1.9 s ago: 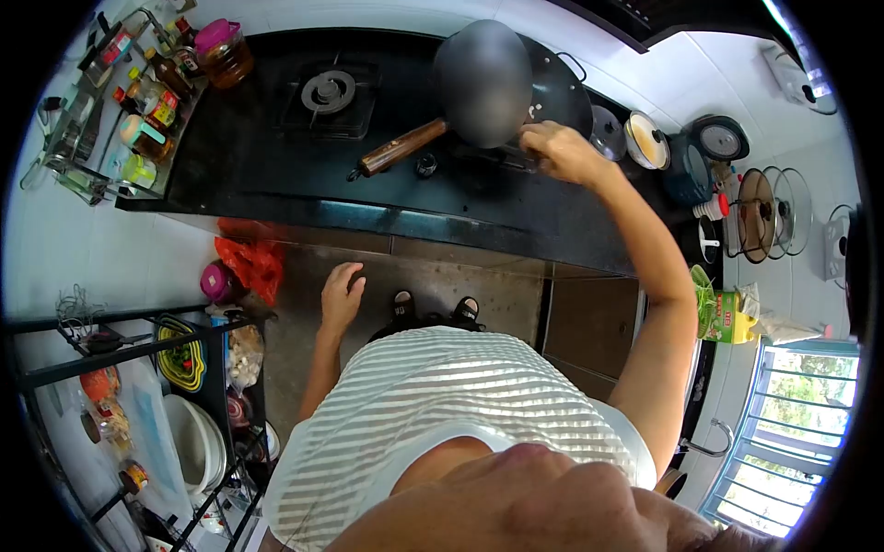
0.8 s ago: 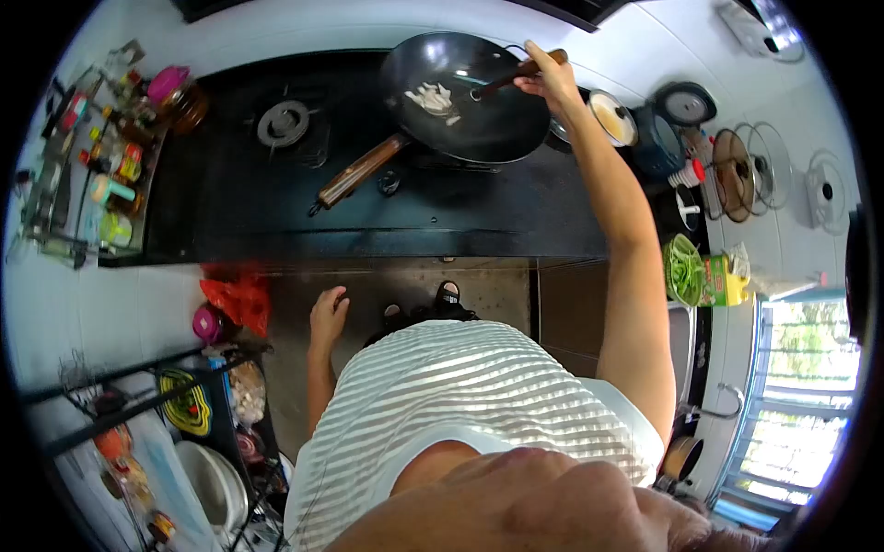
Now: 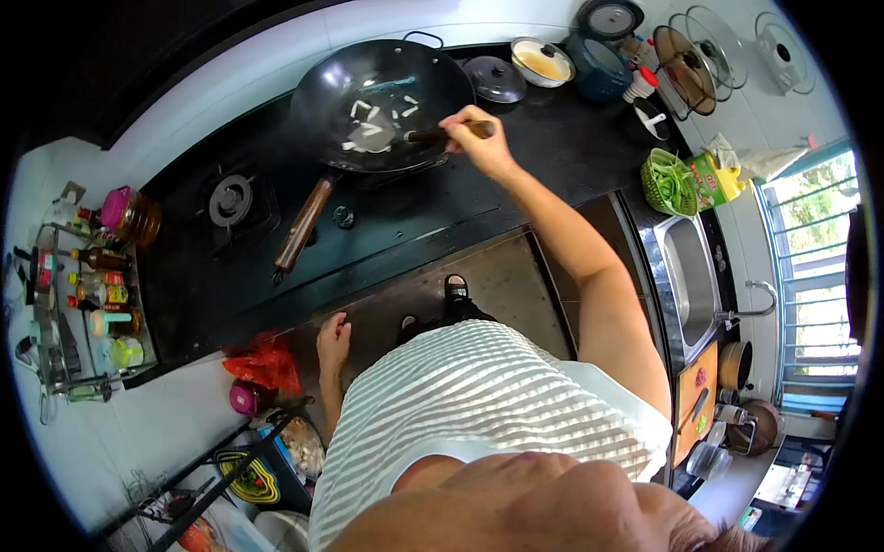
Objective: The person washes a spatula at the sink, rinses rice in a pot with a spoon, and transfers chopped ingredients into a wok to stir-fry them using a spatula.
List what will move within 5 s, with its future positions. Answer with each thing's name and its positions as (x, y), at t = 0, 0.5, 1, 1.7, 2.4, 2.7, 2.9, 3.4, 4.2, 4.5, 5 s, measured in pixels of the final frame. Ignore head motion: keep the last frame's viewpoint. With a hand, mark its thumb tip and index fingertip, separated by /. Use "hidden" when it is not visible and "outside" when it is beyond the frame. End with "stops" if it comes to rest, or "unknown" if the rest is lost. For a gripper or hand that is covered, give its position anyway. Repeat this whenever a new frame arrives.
metal spatula with wooden handle: (421, 135) (436, 121) (447, 120) (440, 72) (389, 79) (414, 111) (430, 119) (420, 74) (393, 77) (396, 76) (360, 102)
left hand: (348, 325)/(342, 315) (353, 337)/(348, 326) (359, 337)/(354, 327) (364, 342)/(358, 333) (369, 350)/(362, 341) (361, 351)/(355, 340) (315, 346)/(307, 332) outside (343, 442)/(305, 426) (313, 375)/(296, 369) (329, 357)/(318, 351)
right hand: (448, 124)/(448, 126) (456, 123)/(455, 122) (444, 113)/(442, 111) (431, 46)/(435, 45) (395, 40)/(400, 50) (423, 93)/(421, 98) (448, 103)/(447, 107) (414, 36)/(420, 52) (394, 46)/(403, 50) (403, 42)/(407, 45) (386, 99)/(368, 92)

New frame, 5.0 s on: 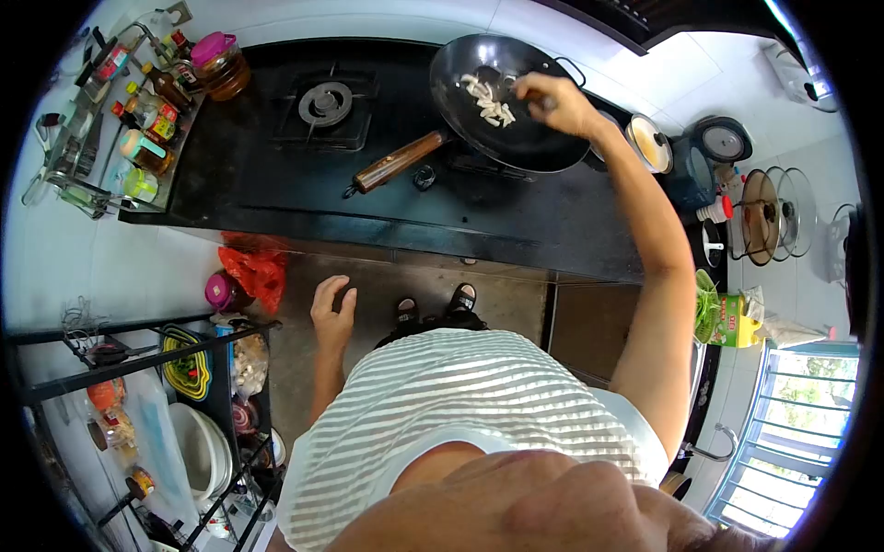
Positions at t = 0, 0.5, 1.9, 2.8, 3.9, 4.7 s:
metal spatula with wooden handle: (517, 90) (574, 83) (536, 143) (590, 136) (570, 82) (597, 107)
left hand: (351, 292)/(345, 281) (348, 292)/(343, 283) (372, 285)/(371, 277) (435, 303)/(434, 294) unknown
right hand: (539, 101)/(527, 86) (588, 65)/(584, 69) (581, 139)/(575, 140) (593, 126)/(587, 131) (593, 52)/(585, 69) (601, 66)/(602, 71)

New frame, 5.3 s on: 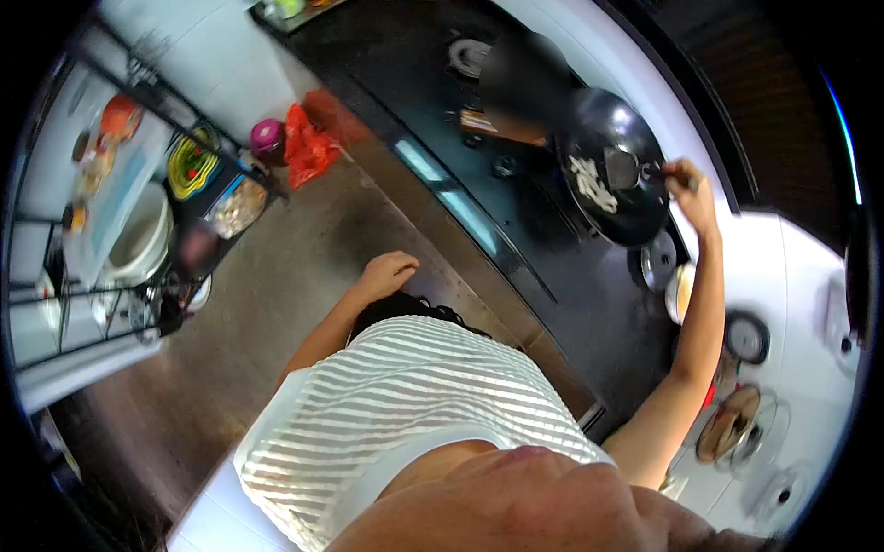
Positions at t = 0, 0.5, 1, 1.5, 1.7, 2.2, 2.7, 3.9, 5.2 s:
metal spatula with wooden handle: (649, 170) (678, 167) (659, 180) (661, 175) (644, 192) (632, 224) (679, 215) (668, 217) (627, 173)
left hand: (413, 274)/(416, 269) (408, 272)/(411, 266) (406, 272)/(410, 266) (419, 271)/(422, 267) (421, 274)/(423, 271) (427, 275)/(430, 270) (425, 286)/(427, 282) (402, 288)/(405, 281) outside/(608, 535)
right hand: (669, 182)/(666, 171) (697, 166)/(692, 161) (699, 177)/(692, 179) (693, 170)/(680, 178) (675, 191)/(664, 194) (653, 230)/(647, 227) (701, 193)/(698, 194) (702, 184)/(693, 198) (668, 167)/(663, 176)

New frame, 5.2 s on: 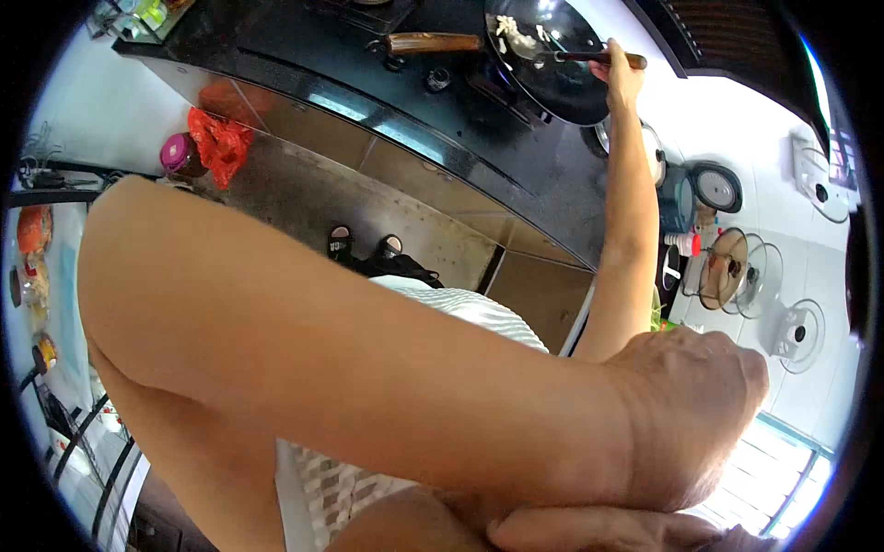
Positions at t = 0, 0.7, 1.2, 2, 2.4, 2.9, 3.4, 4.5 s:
metal spatula with wooden handle: (573, 57) (578, 67) (592, 44) (623, 79) (626, 74) (572, 39) (621, 90) (606, 59)
left hand: (703, 435)/(707, 404) (369, 200)/(377, 194) (340, 211)/(346, 205) (330, 205)/(335, 200) (320, 211)/(325, 205) (353, 201)/(357, 194) (332, 199)/(336, 193) (317, 202)/(322, 197)
right hand: (616, 44)/(610, 53) (609, 70)/(605, 76) (623, 39)/(617, 48) (652, 39)/(644, 60) (638, 52)/(637, 63) (585, 60)/(587, 46) (645, 77)/(639, 81) (630, 52)/(629, 49)

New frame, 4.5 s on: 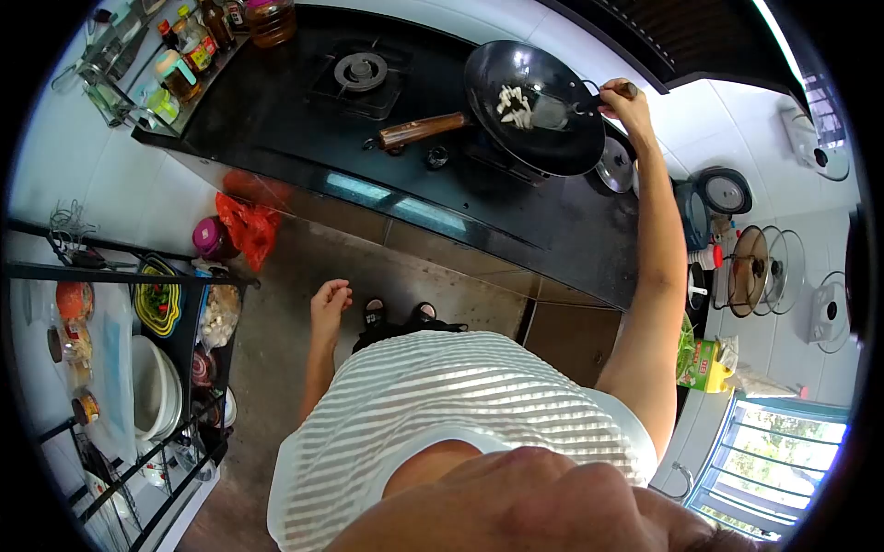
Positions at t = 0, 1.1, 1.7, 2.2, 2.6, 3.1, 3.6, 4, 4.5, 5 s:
metal spatula with wooden handle: (583, 105) (593, 122) (594, 135) (557, 105) (552, 131) (582, 120) (583, 113) (553, 93) (573, 101) (569, 150)
left hand: (344, 288)/(348, 282) (533, 477)/(538, 424) (321, 260)/(322, 241) (383, 281)/(384, 268) (379, 275)/(381, 262) (379, 297)/(380, 284) (379, 310)/(380, 297) stops
right hand: (602, 91)/(601, 87) (621, 88)/(620, 95) (620, 96)/(619, 108) (588, 112)/(587, 113) (586, 141)/(583, 143) (605, 99)/(605, 104) (609, 95)/(606, 96) (592, 92)/(591, 88) (602, 76)/(600, 86) (590, 141)/(587, 143)

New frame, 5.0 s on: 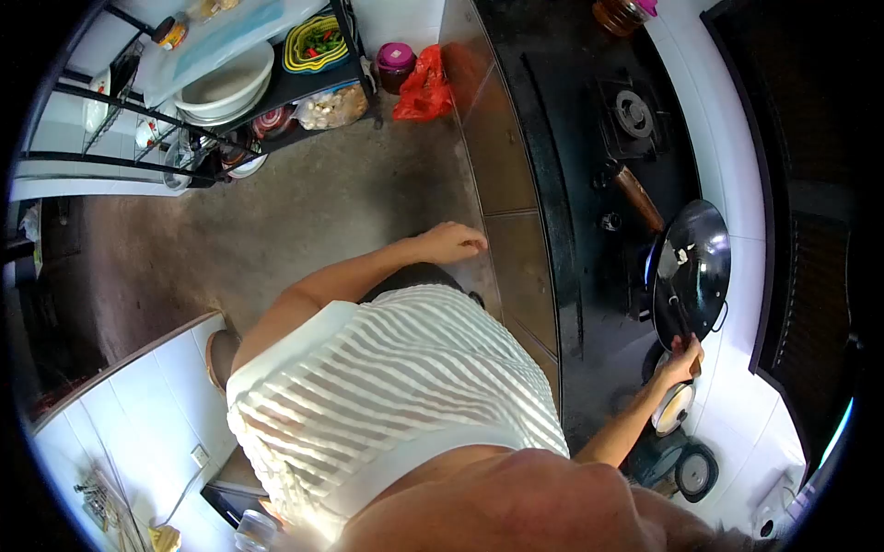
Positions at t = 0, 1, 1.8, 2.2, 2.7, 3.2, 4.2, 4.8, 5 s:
metal spatula with wooden handle: (681, 326) (711, 313) (703, 315) (707, 304) (719, 302) (701, 292) (705, 331) (677, 318) (689, 307)
left hand: (476, 253)/(483, 248) (472, 247)/(479, 243) (488, 256)/(497, 252) (469, 258)/(477, 254) (455, 251)/(461, 246) (459, 254)/(467, 249) (452, 252)/(459, 246) (458, 254)/(465, 249) (473, 262)/(481, 257)
right hand: (697, 337)/(693, 336) (741, 325)/(724, 324) (721, 330)/(714, 331) (725, 316)/(725, 320) (724, 320)/(731, 318) (701, 315)/(707, 304) (743, 331)/(735, 334) (696, 345)/(691, 339) (706, 332)/(702, 325)

